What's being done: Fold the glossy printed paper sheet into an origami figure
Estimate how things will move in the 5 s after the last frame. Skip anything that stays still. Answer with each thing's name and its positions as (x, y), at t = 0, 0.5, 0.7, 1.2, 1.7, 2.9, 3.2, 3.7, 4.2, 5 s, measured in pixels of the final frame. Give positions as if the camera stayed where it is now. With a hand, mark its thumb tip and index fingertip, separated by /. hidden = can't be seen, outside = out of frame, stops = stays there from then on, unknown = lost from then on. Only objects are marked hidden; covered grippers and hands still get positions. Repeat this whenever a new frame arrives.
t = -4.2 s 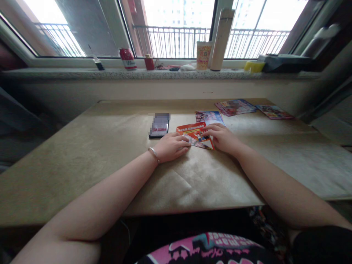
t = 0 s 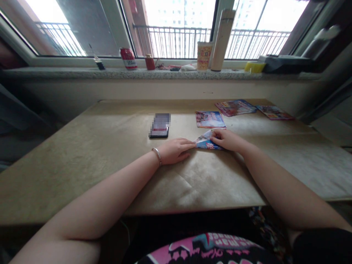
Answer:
glossy red and blue printed paper sheet: (207, 142) (197, 143) (198, 143) (198, 143) (200, 142) (200, 141) (200, 141) (199, 141) (199, 141) (199, 131)
left hand: (190, 154)/(198, 148) (191, 154)/(198, 148) (190, 153)/(197, 148) (189, 149)/(193, 149) (189, 151)/(195, 147) (191, 149)/(195, 146) (191, 149)/(194, 147) (183, 147)/(189, 147) (186, 149)/(193, 145) (190, 152)/(194, 146)
right hand: (211, 140)/(214, 142) (198, 144)/(201, 143) (198, 143)/(200, 143) (199, 141)/(203, 143) (202, 139)/(207, 140) (200, 140)/(203, 141) (200, 141)/(203, 142) (200, 141)/(203, 142) (201, 141)/(203, 142) (200, 141)/(197, 142)

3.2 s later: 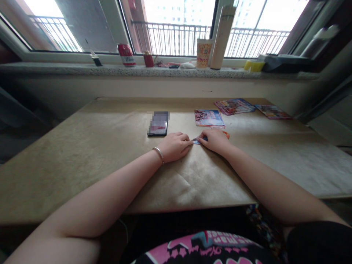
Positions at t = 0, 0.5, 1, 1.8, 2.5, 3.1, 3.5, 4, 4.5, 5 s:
glossy red and blue printed paper sheet: (199, 139) (198, 140) (197, 140) (197, 129) (196, 130) (196, 130) (197, 130) (198, 130) (199, 129) (196, 133)
left hand: (189, 148)/(192, 145) (182, 146)/(188, 146) (185, 148)/(192, 143) (189, 151)/(193, 144) (189, 152)/(191, 147) (188, 153)/(191, 149) (188, 153)/(192, 148) (189, 153)/(195, 147) (188, 152)/(194, 147) (187, 148)/(188, 146)
right hand: (199, 139)/(201, 140) (199, 139)/(201, 140) (199, 140)/(202, 141) (198, 140)/(195, 140) (199, 143)/(191, 145) (201, 141)/(194, 144) (206, 137)/(199, 139) (212, 134)/(204, 134) (218, 131)/(210, 130) (205, 137)/(202, 134)

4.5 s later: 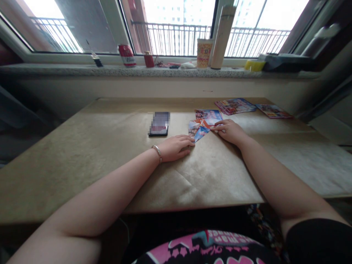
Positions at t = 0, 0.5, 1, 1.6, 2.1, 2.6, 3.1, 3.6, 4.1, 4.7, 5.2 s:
glossy red and blue printed paper sheet: (200, 129) (197, 132) (193, 136) (193, 139) (199, 138) (196, 138) (191, 140) (194, 137) (195, 136) (195, 140) (195, 142)
left hand: (189, 152)/(195, 147) (188, 147)/(189, 145) (189, 145)/(187, 145) (187, 144)/(185, 145) (185, 143)/(183, 144) (188, 144)/(186, 140) (187, 144)/(184, 145) (185, 146)/(184, 148) (184, 148)/(184, 149) (185, 149)/(191, 138) (187, 157)/(193, 142)
right hand: (219, 130)/(211, 129) (206, 137)/(203, 134) (198, 142)/(197, 141) (199, 141)/(198, 143) (211, 136)/(210, 137) (205, 139)/(204, 140) (194, 144)/(194, 144) (205, 139)/(203, 138) (208, 138)/(206, 138) (211, 140)/(207, 141) (204, 140)/(200, 136)

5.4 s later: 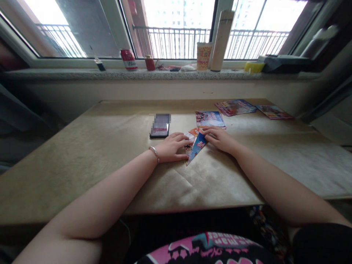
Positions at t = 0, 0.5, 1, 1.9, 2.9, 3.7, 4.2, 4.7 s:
left hand: (189, 158)/(193, 144) (190, 154)/(194, 140) (189, 151)/(191, 133) (186, 146)/(190, 141) (188, 149)/(191, 141) (188, 154)/(195, 144) (189, 159)/(195, 148) (190, 155)/(193, 143)
right hand: (205, 136)/(201, 136) (203, 146)/(205, 145) (204, 149)/(198, 142) (203, 147)/(199, 134) (204, 147)/(199, 136) (203, 143)/(203, 138) (205, 142)/(203, 129) (204, 152)/(200, 146)

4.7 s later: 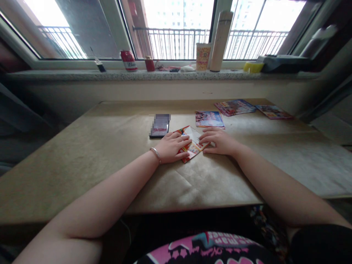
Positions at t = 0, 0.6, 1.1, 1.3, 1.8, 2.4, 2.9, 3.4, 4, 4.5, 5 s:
glossy red and blue printed paper sheet: (193, 144) (192, 142) (191, 139) (192, 139) (191, 139) (190, 139) (191, 136) (191, 134) stops
left hand: (190, 154)/(192, 142) (189, 161)/(193, 144) (188, 149)/(190, 150) (187, 148)/(188, 149) (185, 143)/(184, 145) (184, 142)/(182, 146) (183, 141)/(185, 141) (184, 143)/(189, 142) (184, 143)/(188, 142) (184, 143)/(187, 142) (189, 146)/(187, 141)
right hand: (203, 151)/(199, 146) (203, 143)/(202, 145) (206, 145)/(203, 146) (206, 145)/(203, 147) (208, 147)/(203, 148) (201, 148)/(196, 144) (201, 146)/(197, 145) (203, 144)/(201, 145) stops

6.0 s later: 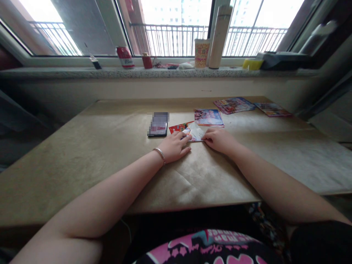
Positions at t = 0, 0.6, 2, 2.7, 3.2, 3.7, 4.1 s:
right hand: (205, 140)/(202, 141) (206, 139)/(201, 140) (218, 138)/(211, 142) (211, 138)/(203, 140) (204, 142)/(197, 144) stops

